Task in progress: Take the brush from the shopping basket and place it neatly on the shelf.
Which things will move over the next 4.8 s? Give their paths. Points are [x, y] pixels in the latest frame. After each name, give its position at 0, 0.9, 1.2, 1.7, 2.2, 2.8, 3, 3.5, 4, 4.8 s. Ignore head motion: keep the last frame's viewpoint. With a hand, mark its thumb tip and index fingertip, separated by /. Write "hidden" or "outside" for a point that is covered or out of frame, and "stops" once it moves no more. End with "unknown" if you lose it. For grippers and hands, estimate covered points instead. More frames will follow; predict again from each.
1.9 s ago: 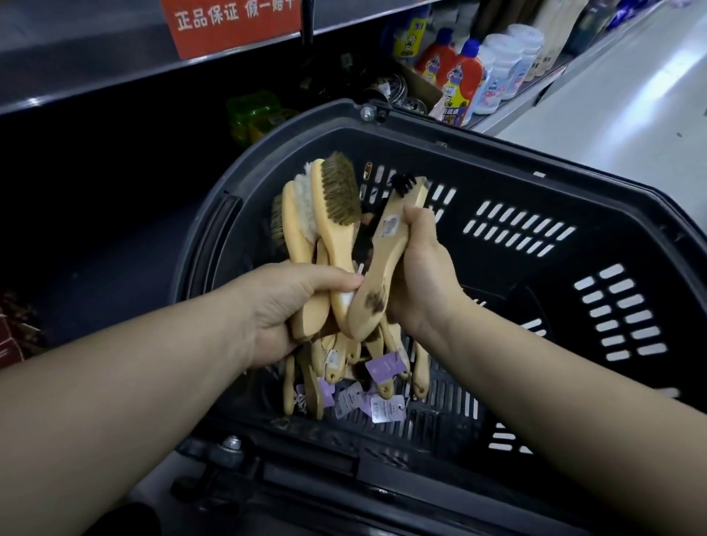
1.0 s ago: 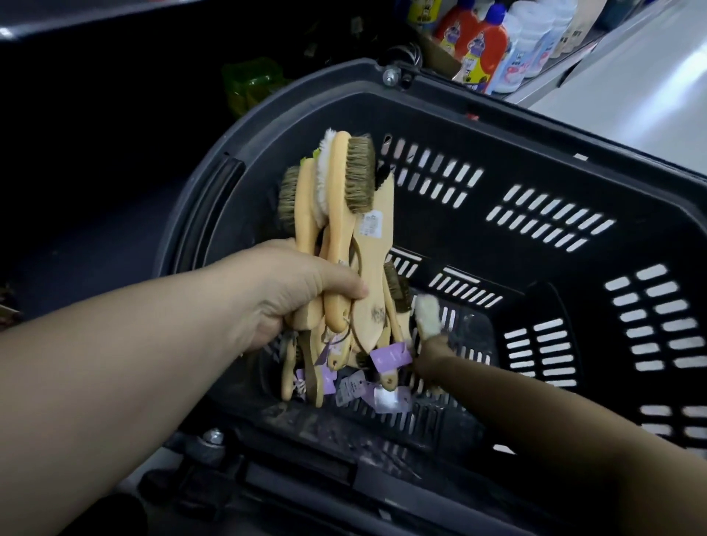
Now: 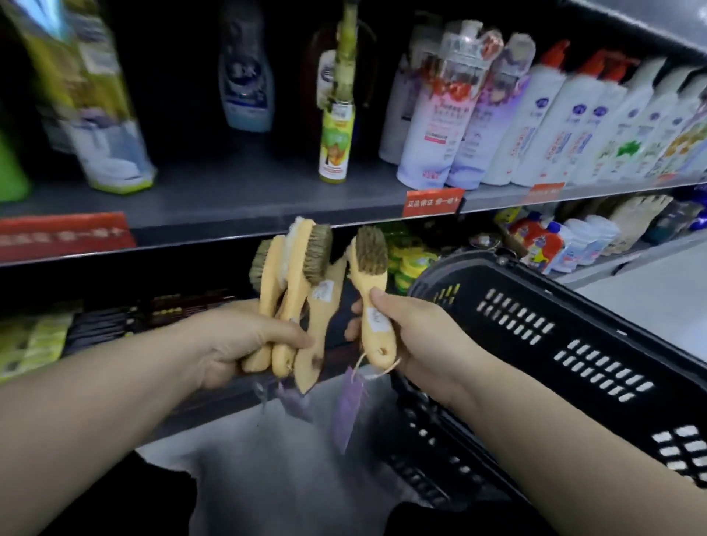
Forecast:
double-sided wooden shoe brush: [373, 296] [254, 331] [254, 330] [252, 318] stops
pointed wooden brush with black bristles: [320, 318] [224, 326] [228, 325] [265, 314] [277, 325] [274, 316] stops
double-sided wooden shoe brush: [296, 296] [202, 316] [207, 316] [216, 305] [230, 306] [231, 302] [271, 294] [290, 322] [291, 320] [294, 316]
pointed wooden brush with black bristles: hidden hidden hidden hidden [242, 305] [240, 306] [240, 320] [248, 322] [260, 316] [314, 316]
double-sided wooden shoe brush: [268, 298] [181, 317] [185, 318] [194, 309] [212, 312] [214, 312] [220, 312] [222, 318] [229, 316] [267, 319]
left hand: [311, 356]/[318, 332] [222, 347]/[217, 335] [226, 346]/[222, 331] [236, 326]/[230, 321] [246, 323]/[245, 321] [249, 315]/[251, 318] [251, 319]/[251, 324] [251, 326]/[251, 323] [265, 326]/[257, 320] [267, 326]/[275, 329]
right hand: [368, 294]/[349, 313] [255, 349]/[257, 345] [261, 335]/[264, 338] [267, 329]/[262, 331] [280, 334]/[283, 337] [238, 327]/[236, 326] [268, 324]/[261, 320] [290, 336]/[294, 343] [293, 312]/[291, 325] [319, 328]/[317, 329]

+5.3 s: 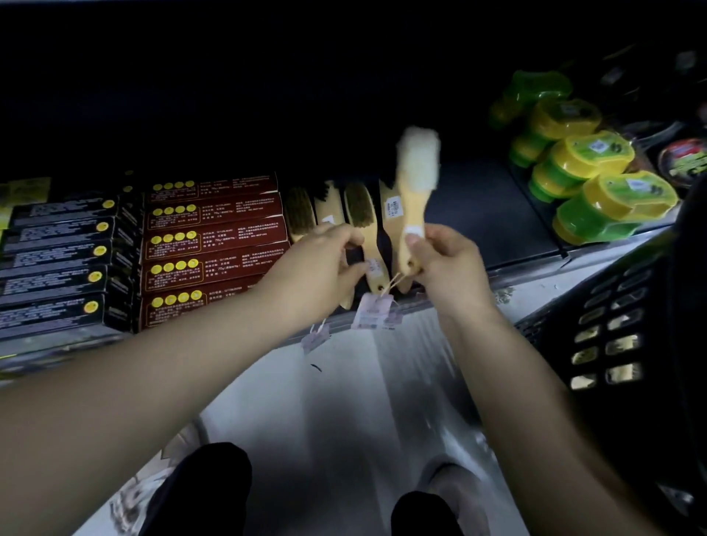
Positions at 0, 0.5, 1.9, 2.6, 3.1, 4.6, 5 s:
double-sided wooden shoe brush: [415, 201] [422, 223] [438, 218] stops
pointed wooden brush with black bristles: hidden hidden hidden outside [705, 285] outside outside
left hand: [368, 258]/[364, 234] [359, 299]/[369, 255] outside outside outside/[705, 286] outside outside/[700, 282]
right hand: [411, 234]/[403, 229] [428, 250]/[435, 240] [604, 472]/[590, 471] [702, 447]/[682, 431] outside outside [522, 414]/[514, 439]

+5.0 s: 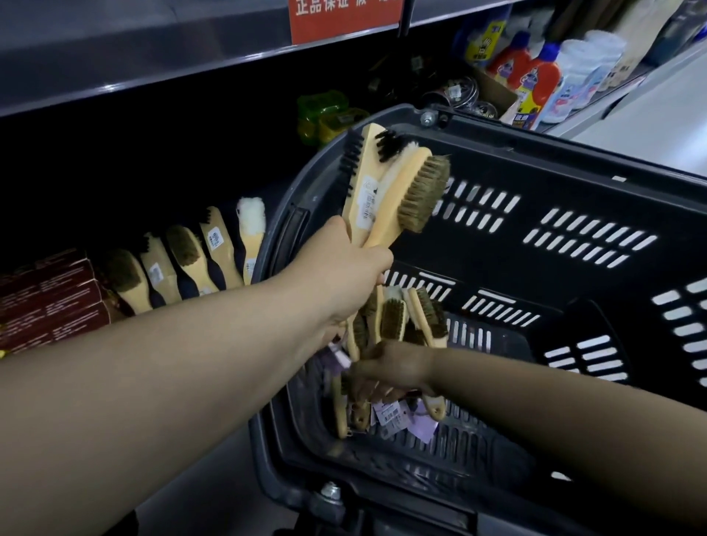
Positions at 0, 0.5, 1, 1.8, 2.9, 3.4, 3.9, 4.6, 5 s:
pointed wooden brush with black bristles: [361, 210] [361, 209] [379, 214] [382, 207] [106, 154] [1, 246] [121, 251] [123, 264] [137, 259]
double-sided wooden shoe brush: [387, 227] [386, 228] [395, 235] [396, 232] [158, 180] [50, 257] [149, 265] [150, 272] [163, 269]
double-sided wooden shoe brush: hidden [417, 309] [427, 262] [423, 261] hidden outside [88, 273] [96, 279] [116, 277]
double-sided wooden shoe brush: hidden hidden hidden hidden hidden [145, 220] [247, 234] [240, 234] [253, 228]
left hand: [388, 252]/[376, 234] [407, 234]/[392, 237] [437, 296]/[416, 258] [427, 291]/[413, 262] [239, 255]/[253, 220] [92, 289]/[87, 270] [170, 294]/[173, 269] [175, 296]/[180, 278] [189, 292]/[188, 274]
right hand: [342, 371]/[348, 394] [413, 345]/[389, 338] [410, 275]/[406, 306] [432, 414]/[437, 408] [262, 222]/[199, 225] [212, 234]/[223, 230] [276, 251]/[283, 249] [284, 242]/[295, 260] [301, 240]/[293, 257]

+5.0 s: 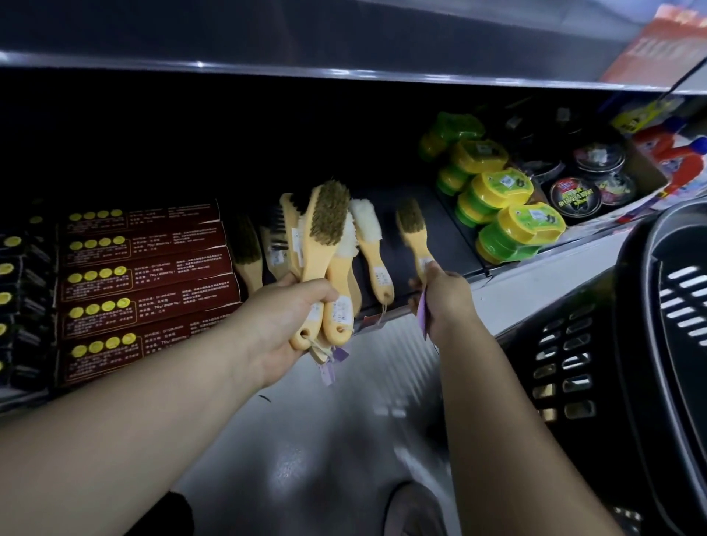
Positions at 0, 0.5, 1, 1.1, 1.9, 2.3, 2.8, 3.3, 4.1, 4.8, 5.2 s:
pointed wooden brush with black bristles: [295, 243] [334, 229] [322, 212] [318, 216] [324, 246] [326, 240] [340, 239] [347, 244] [363, 245] [453, 238] [456, 223]
double-sided wooden shoe brush: [317, 262] [348, 247] [339, 224] [336, 225] [348, 242] [350, 234] [431, 240] [429, 240] [434, 226] stops
double-sided wooden shoe brush: [340, 276] [368, 259] [368, 230] [403, 219] [409, 239] [409, 229] stops
double-sided wooden shoe brush: [419, 245] [391, 250] [390, 238] stops
left hand: [338, 294]/[339, 274] [363, 279]/[365, 259] [364, 248]/[363, 230] [359, 241]/[358, 232] [355, 254]/[360, 248] [360, 245]/[353, 238] [342, 256]/[363, 242] [358, 264]/[368, 252] [372, 264]/[374, 250] [369, 314]/[381, 275] [392, 286]/[408, 259]
right hand: [429, 263]/[412, 277] [401, 275]/[400, 282] [367, 242]/[359, 246] [405, 238]/[397, 237] [423, 272]/[419, 268] [350, 235]/[346, 246] [439, 258]/[429, 243] [418, 272]/[440, 290] [363, 282]/[360, 273] [459, 258]/[456, 260] [454, 239]/[459, 228]

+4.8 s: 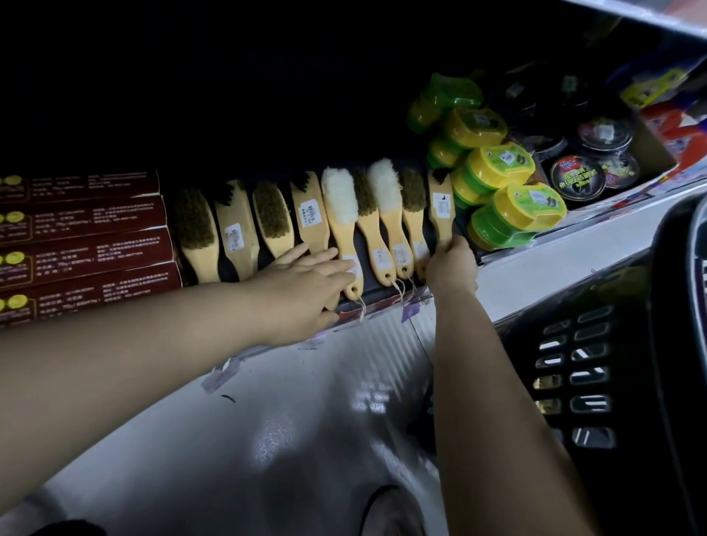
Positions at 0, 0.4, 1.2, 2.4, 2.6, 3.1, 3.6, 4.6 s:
pointed wooden brush with black bristles: [443, 221] [448, 205] [455, 214] stops
double-sided wooden shoe brush: hidden hidden hidden [691, 373] [643, 332] [671, 312] [689, 290] outside
double-sided wooden shoe brush: hidden hidden hidden outside outside [527, 416] outside outside
double-sided wooden shoe brush: hidden hidden hidden [531, 478] [531, 478] [531, 478] [531, 478] [502, 461]
left hand: [346, 309]/[361, 263] [372, 279]/[393, 246] outside [691, 411]/[646, 390] [653, 384]/[642, 361] [655, 352]/[676, 330] [684, 342]/[705, 307] outside/[706, 352]
right hand: [449, 244]/[445, 246] [445, 224]/[451, 210] [657, 438]/[659, 445] outside/[639, 418] [637, 482]/[613, 439] [506, 431]/[510, 434] outside/[663, 379] [513, 490]/[501, 458]

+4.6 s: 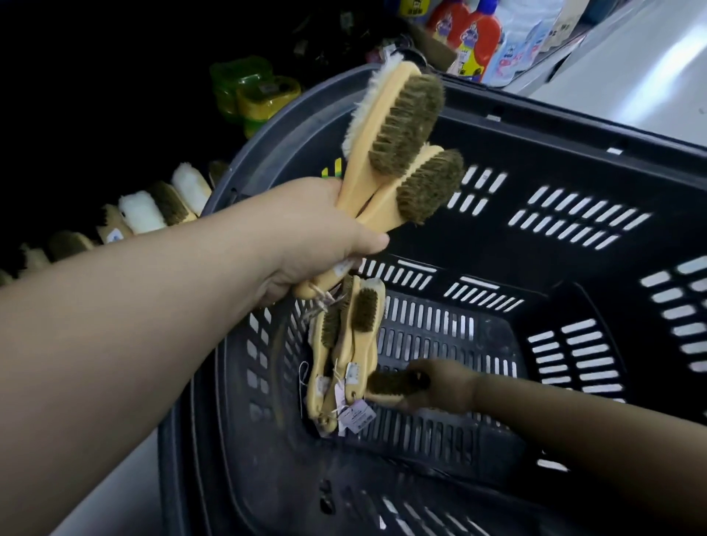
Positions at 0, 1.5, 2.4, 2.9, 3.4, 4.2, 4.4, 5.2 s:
double-sided wooden shoe brush: [359, 186] [355, 167] [113, 47] outside outside outside outside outside
double-sided wooden shoe brush: [381, 218] [382, 191] [173, 36] outside outside outside outside outside
double-sided wooden shoe brush: [381, 386] [395, 231] [276, 82] outside outside outside outside [11, 312]
double-sided wooden shoe brush: [363, 340] [369, 349] hidden outside outside outside stops
left hand: [390, 244]/[386, 228] [402, 264]/[386, 239] [301, 186]/[302, 141] outside outside outside outside outside
right hand: [401, 406]/[395, 383] [360, 339]/[386, 327] [361, 150]/[328, 46] [7, 282]/outside [2, 321]/[24, 300] outside outside [13, 273]/[40, 282]

